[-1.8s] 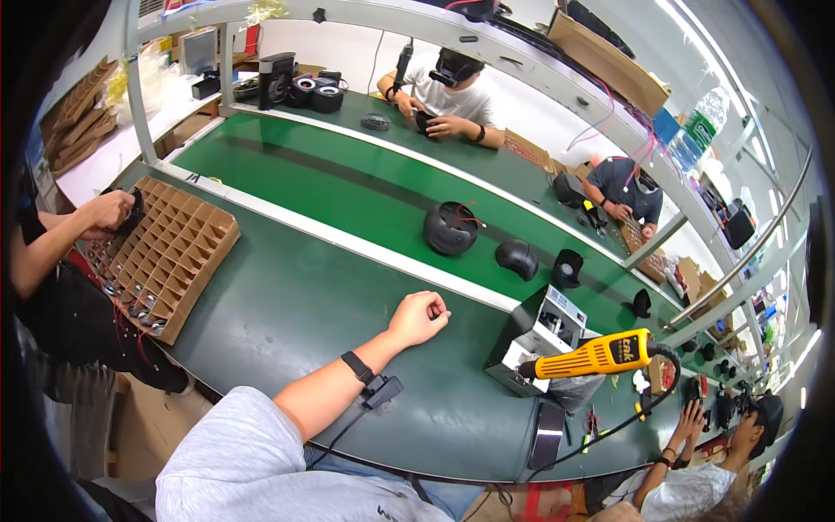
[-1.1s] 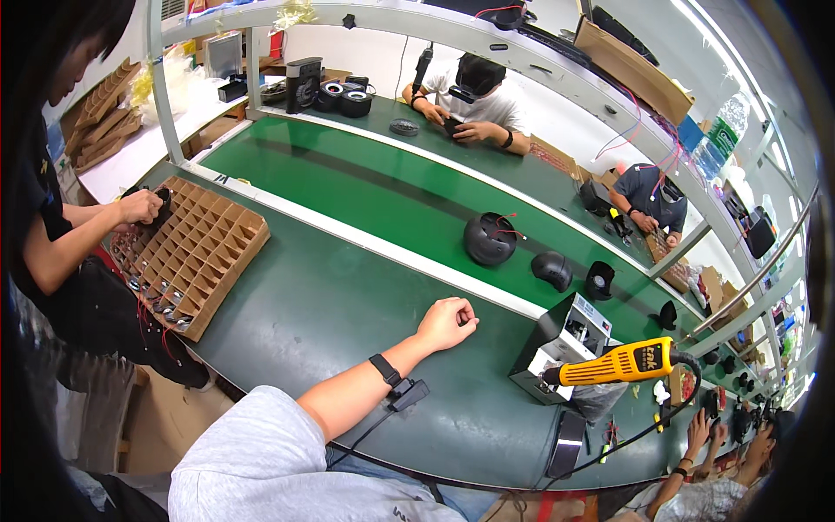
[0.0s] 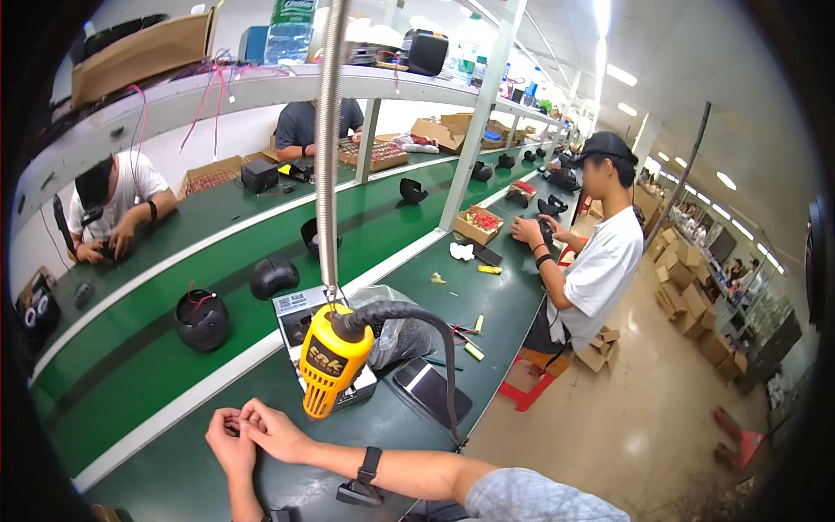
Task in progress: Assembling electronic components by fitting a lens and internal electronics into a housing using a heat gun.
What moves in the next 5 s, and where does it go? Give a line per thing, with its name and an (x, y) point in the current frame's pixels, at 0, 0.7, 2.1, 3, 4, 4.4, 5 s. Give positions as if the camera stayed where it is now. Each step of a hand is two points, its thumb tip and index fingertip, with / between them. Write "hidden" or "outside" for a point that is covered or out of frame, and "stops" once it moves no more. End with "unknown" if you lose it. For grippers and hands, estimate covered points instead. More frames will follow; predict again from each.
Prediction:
black plastic housing with small speaker and red wire: hidden hidden (75, 433) (75, 433) (82, 428) (115, 424) (340, 493)
left hand: (242, 422)/(238, 417) (247, 414)/(245, 416) (250, 415)/(250, 413) (260, 403)/(255, 397) (95, 440)/(63, 419) (130, 424)/(103, 405) (358, 500)/(321, 466)
right hand: (244, 426)/(245, 417) (250, 429)/(250, 411) (253, 429)/(250, 413) (260, 408)/(259, 399) (249, 418)/(247, 402) (261, 407)/(258, 392) (393, 481)/(389, 476)

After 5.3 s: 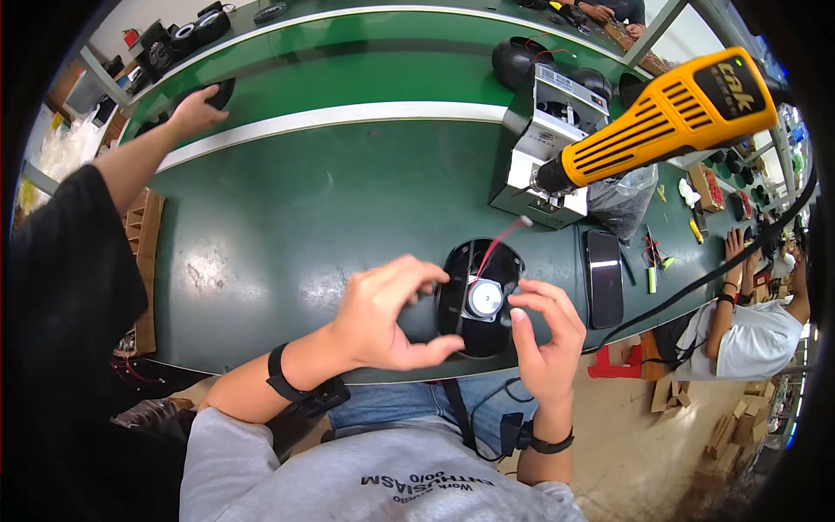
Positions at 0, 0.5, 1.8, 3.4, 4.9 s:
black plastic housing with small speaker and red wire: (480, 298) (474, 302) (488, 311) (507, 304) (516, 306)
yellow electric screwdriver: (656, 123) (656, 123) (656, 123) (715, 160) (604, 263)
left hand: (457, 343)/(442, 275) (464, 362)/(468, 254) (465, 364)/(488, 284) (460, 345)/(492, 323) (487, 349)/(508, 324)
right hand: (516, 312)/(519, 299) (508, 308)/(515, 292) (484, 321)/(511, 301) (670, 134)/(669, 111) (597, 290)/(623, 242)

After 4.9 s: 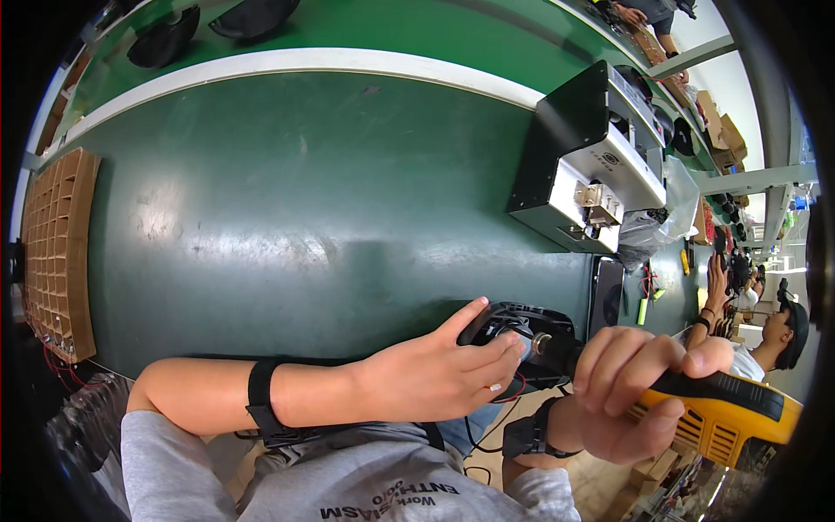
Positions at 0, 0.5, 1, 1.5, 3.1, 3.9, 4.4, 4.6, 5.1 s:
yellow electric screwdriver: (691, 402) (731, 386) (727, 184) (727, 184) (731, 370) (657, 393) (647, 392) (636, 393) (618, 394)
left hand: (481, 384)/(507, 358) (476, 378)/(506, 354) (473, 383)/(523, 336) (472, 379)/(518, 329) (488, 384)/(512, 360) (495, 391)/(511, 362) (498, 392)/(510, 363) (496, 392)/(502, 370) (496, 386)/(494, 376)
right hand: (671, 422)/(697, 353) (729, 438)/(775, 306) (508, 347)/(540, 334) (502, 339)/(528, 326) (767, 379)/(786, 320) (672, 429)/(694, 376) (659, 425)/(683, 373) (645, 443)/(676, 385) (618, 444)/(658, 376)

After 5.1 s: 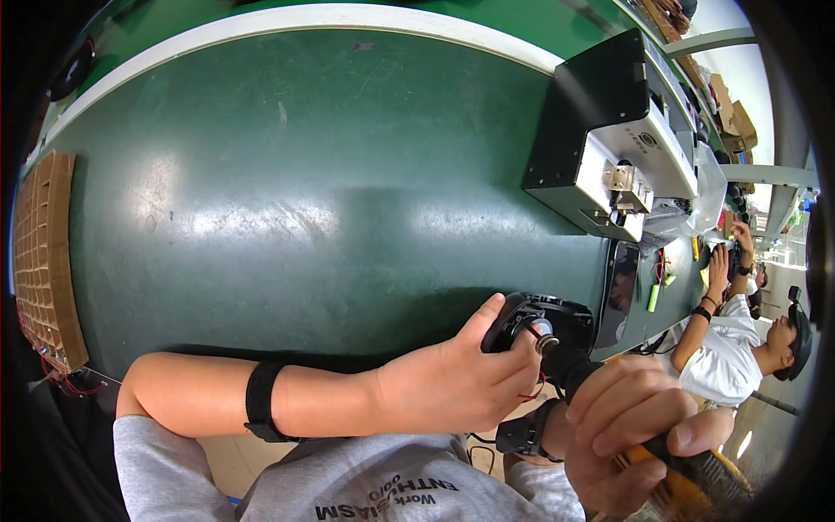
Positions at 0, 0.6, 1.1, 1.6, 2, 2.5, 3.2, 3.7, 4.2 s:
black plastic housing with small speaker and red wire: (538, 334) (541, 332) (540, 343) (526, 323) (532, 323) (534, 320) (531, 311) stops
yellow electric screwdriver: (646, 431) (662, 416) (761, 371) (752, 219) (765, 238) (713, 430) (682, 421) (671, 429) (663, 438)
left hand: (504, 383)/(503, 372) (499, 395)/(499, 377) (482, 357)/(514, 338) (454, 348)/(500, 323) (458, 352)/(502, 327) (469, 349)/(502, 329) (473, 352)/(505, 335) (480, 346)/(505, 339) (479, 346)/(504, 337)
right hand: (637, 482)/(697, 431) (647, 447)/(674, 407) (791, 365)/(807, 316) (766, 192)/(756, 182) (785, 207)/(778, 201) (740, 461)/(761, 407) (687, 457)/(710, 399) (674, 470)/(703, 407) (657, 474)/(683, 423)

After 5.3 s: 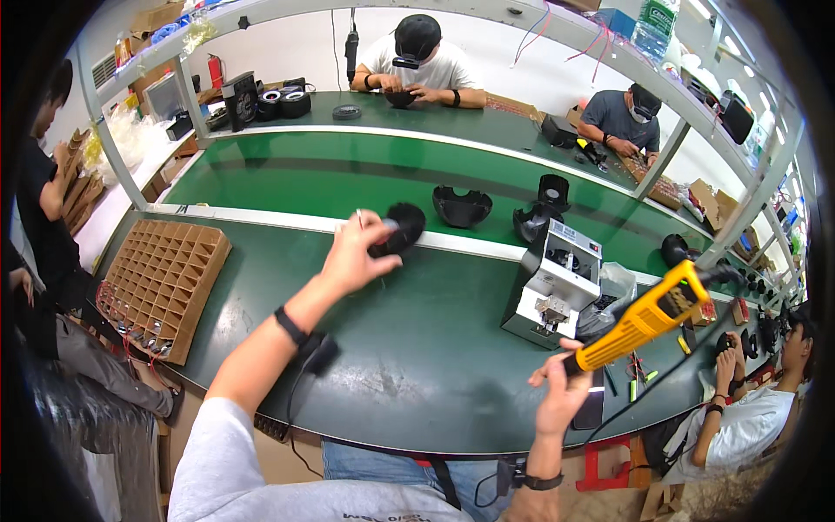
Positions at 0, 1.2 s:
black plastic housing with small speaker and red wire: (397, 231) (394, 209)
yellow electric screwdriver: (639, 322) (571, 186)
left hand: (397, 264)/(393, 231) (360, 471)/(349, 444)
right hand: (552, 361)/(566, 340) (372, 453)/(364, 438)

